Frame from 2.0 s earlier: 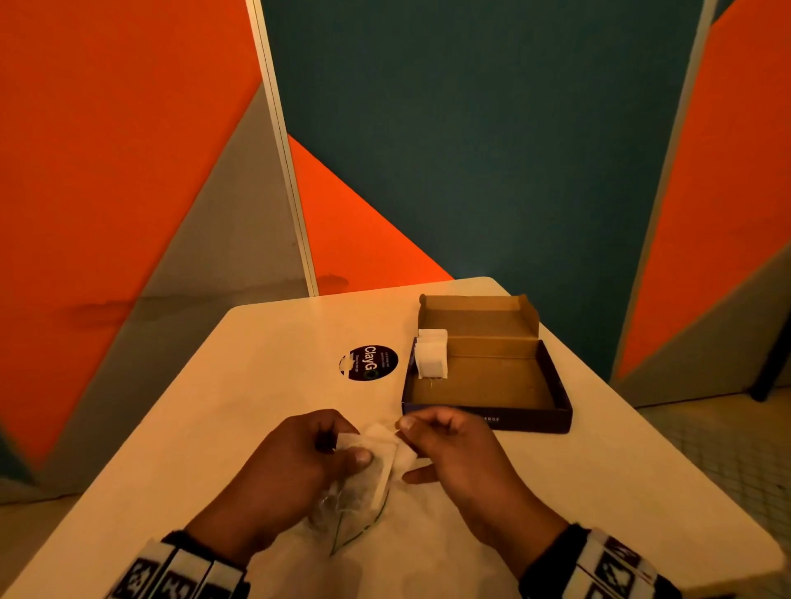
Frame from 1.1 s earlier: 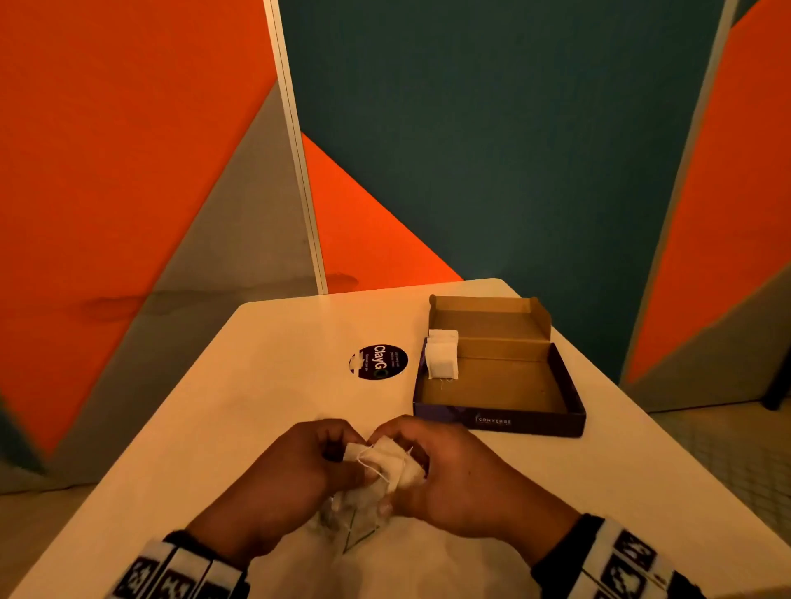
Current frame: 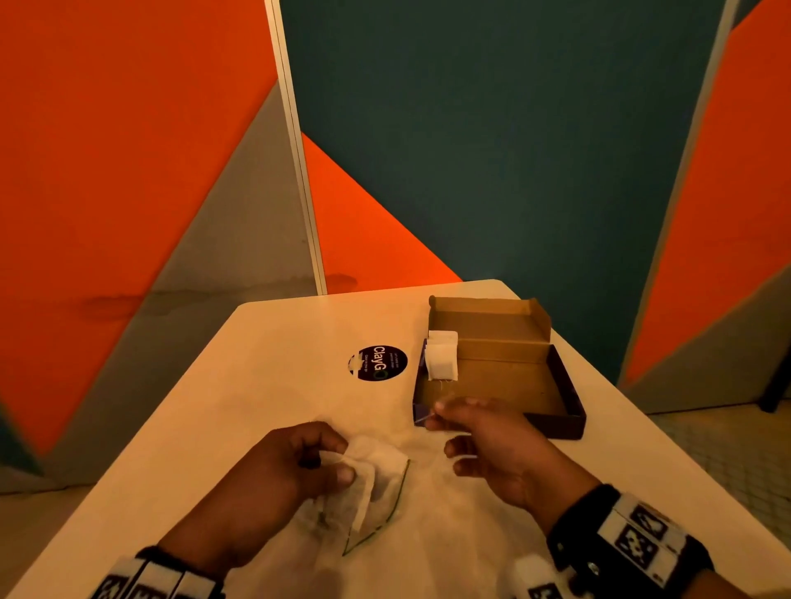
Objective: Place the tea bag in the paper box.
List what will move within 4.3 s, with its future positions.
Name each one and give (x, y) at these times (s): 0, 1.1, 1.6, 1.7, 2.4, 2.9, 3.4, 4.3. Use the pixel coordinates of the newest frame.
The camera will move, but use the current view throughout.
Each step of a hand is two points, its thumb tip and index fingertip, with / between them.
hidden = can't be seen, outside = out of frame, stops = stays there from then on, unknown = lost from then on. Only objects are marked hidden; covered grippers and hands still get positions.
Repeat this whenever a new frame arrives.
white tea bag with string: (358, 482) (367, 462) (325, 453) (324, 447) (370, 444) (377, 440) (382, 438) (375, 473)
left hand: (360, 475)/(350, 465) (366, 439)/(376, 432) (320, 427)/(330, 430) (316, 420)/(325, 425) (366, 436)/(367, 424) (359, 429)/(364, 420) (369, 429)/(368, 420) (362, 442)/(362, 441)
right hand: (435, 403)/(427, 414) (382, 433)/(379, 433) (415, 430)/(406, 436) (414, 436)/(407, 442) (399, 417)/(388, 376) (395, 417)/(396, 372) (398, 424)/(396, 374) (382, 448)/(381, 457)

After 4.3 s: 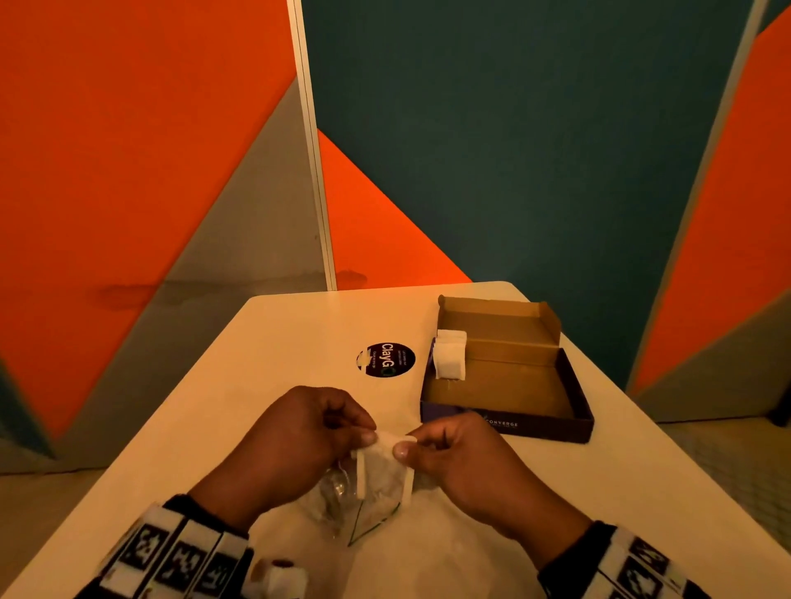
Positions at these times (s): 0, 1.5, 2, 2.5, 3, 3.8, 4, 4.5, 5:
white tea bag with string: (383, 467) (382, 436) (377, 430) (367, 434) (329, 371) (398, 428) (397, 431) (402, 423) (450, 364)
clear plastic zip bag: (349, 504) (349, 504) (349, 504) (349, 504) (349, 504) (349, 504) (349, 504) (349, 504) (347, 467)
left hand: (372, 436)/(372, 435) (378, 407)/(378, 416) (374, 401)/(370, 409) (384, 407)/(381, 406) (336, 352)/(333, 353) (393, 423)/(383, 424) (386, 418)/(376, 419) (387, 404)/(371, 409) (395, 498)/(382, 447)
right hand: (391, 443)/(389, 452) (391, 419)/(395, 419) (393, 414)/(388, 418) (376, 424)/(375, 440) (407, 424)/(398, 427) (408, 395)/(383, 376) (402, 413)/(386, 379) (408, 404)/(402, 395) (459, 351)/(455, 345)

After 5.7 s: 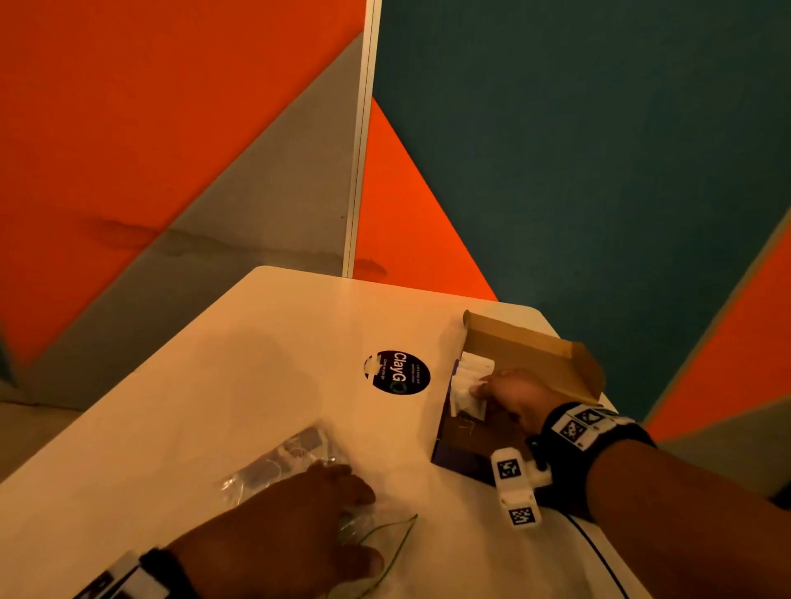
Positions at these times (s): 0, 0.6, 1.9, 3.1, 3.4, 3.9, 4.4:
white tea bag with string: (467, 395) (468, 397) hidden (481, 410) stops
clear plastic zip bag: (324, 494) (327, 503) (352, 556) outside outside outside outside
left hand: (399, 560)/(393, 479) (391, 554)/(390, 483) (360, 506)/(350, 505) (369, 494)/(352, 505) (374, 508)/(353, 518) (363, 505)/(346, 518) (355, 498)/(342, 511)
right hand: (473, 394)/(474, 390) (464, 394)/(485, 385) (447, 407)/(453, 409) (384, 523)/(372, 485) (336, 577)/(343, 514) (347, 567)/(348, 505) (372, 537)/(374, 495)

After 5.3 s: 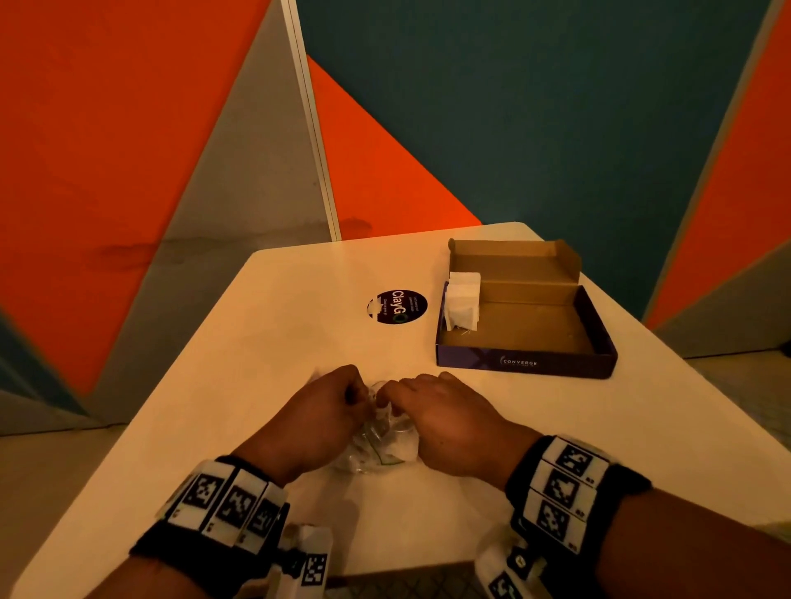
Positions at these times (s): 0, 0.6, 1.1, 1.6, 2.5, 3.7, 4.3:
white tea bag with string: (398, 435) (410, 396) (432, 366) (431, 350) (393, 361) (366, 365) (364, 339)
clear plastic zip bag: (368, 445) (367, 443) (372, 428) stops
left hand: (374, 393)/(362, 406) (371, 397)/(357, 408) (416, 411)/(401, 362) (401, 352)/(401, 354) (388, 340)/(391, 336) (373, 341)/(384, 352) (372, 319)/(364, 311)
right hand: (414, 435)/(375, 396) (412, 405)/(412, 393) (425, 378)/(423, 362) (434, 339)/(427, 341) (420, 348)/(414, 350) (390, 360)/(383, 364) (448, 345)/(430, 333)

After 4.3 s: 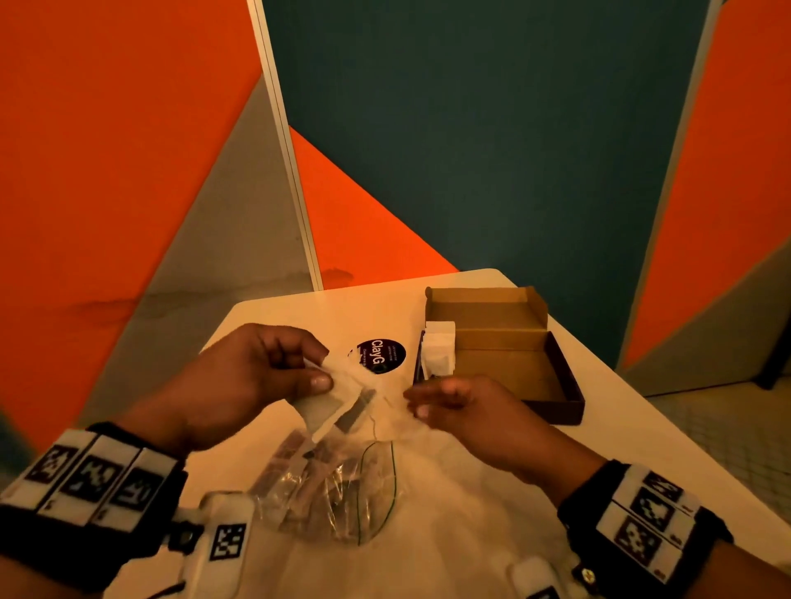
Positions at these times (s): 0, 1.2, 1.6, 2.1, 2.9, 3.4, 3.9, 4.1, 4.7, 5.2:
white tea bag with string: (334, 401) (395, 421) (376, 424) (367, 438) (316, 439) (326, 443) (352, 452) (382, 424) (385, 413) (389, 407)
left hand: (337, 386)/(332, 375) (359, 402)/(366, 403) (381, 389)/(380, 396) (361, 417)/(359, 420) (339, 418)/(324, 421) (358, 417)/(346, 421) (345, 437)/(345, 425) (345, 425)/(346, 420) (373, 410)/(372, 411) (382, 401)/(370, 387)
right hand: (417, 402)/(400, 390) (438, 382)/(408, 395) (378, 418)/(380, 409) (407, 408)/(396, 408) (373, 430)/(369, 421) (355, 440)/(350, 442) (390, 426)/(373, 425) (415, 396)/(387, 395) (399, 382)/(370, 369) (392, 400)/(382, 362)

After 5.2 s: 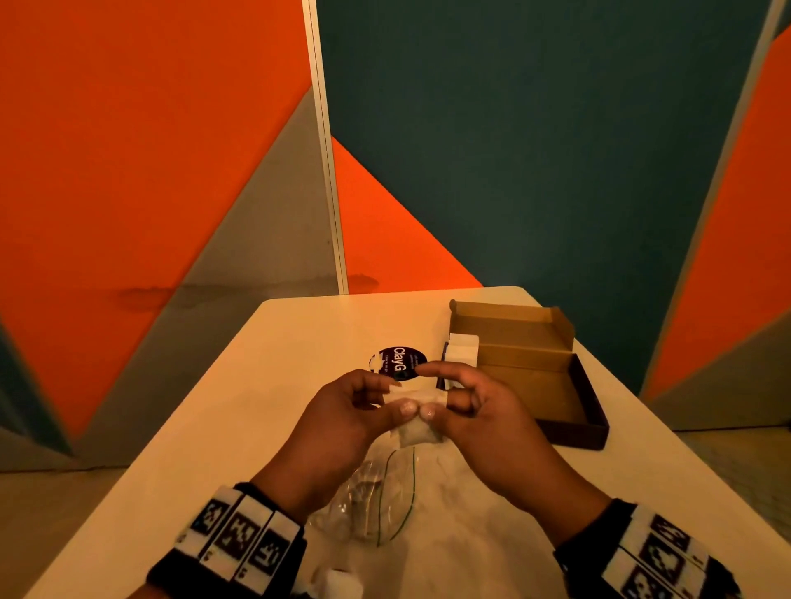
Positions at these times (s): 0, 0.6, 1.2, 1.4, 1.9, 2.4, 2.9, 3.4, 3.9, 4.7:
white tea bag with string: (418, 413) (425, 407) (457, 350) (462, 371) (459, 384) stops
clear plastic zip bag: (368, 499) (368, 499) (366, 491) (368, 493) (363, 485) (372, 489) (365, 491) (351, 501) (351, 505) (356, 501)
left hand: (412, 405)/(401, 391) (400, 407)/(392, 397) (365, 496)/(360, 455) (368, 498)/(364, 455) (362, 492)/(367, 456) (370, 497)/(367, 453) (362, 489)/(360, 459) (357, 482)/(357, 456) stops
right hand: (423, 405)/(416, 367) (434, 410)/(438, 401) (460, 352)/(468, 344) (465, 376)/(471, 370) (460, 392)/(468, 383) (452, 385)/(462, 380) (458, 369)/(474, 351) (386, 494)/(376, 477) (376, 520)/(374, 486) (395, 454)/(386, 452)

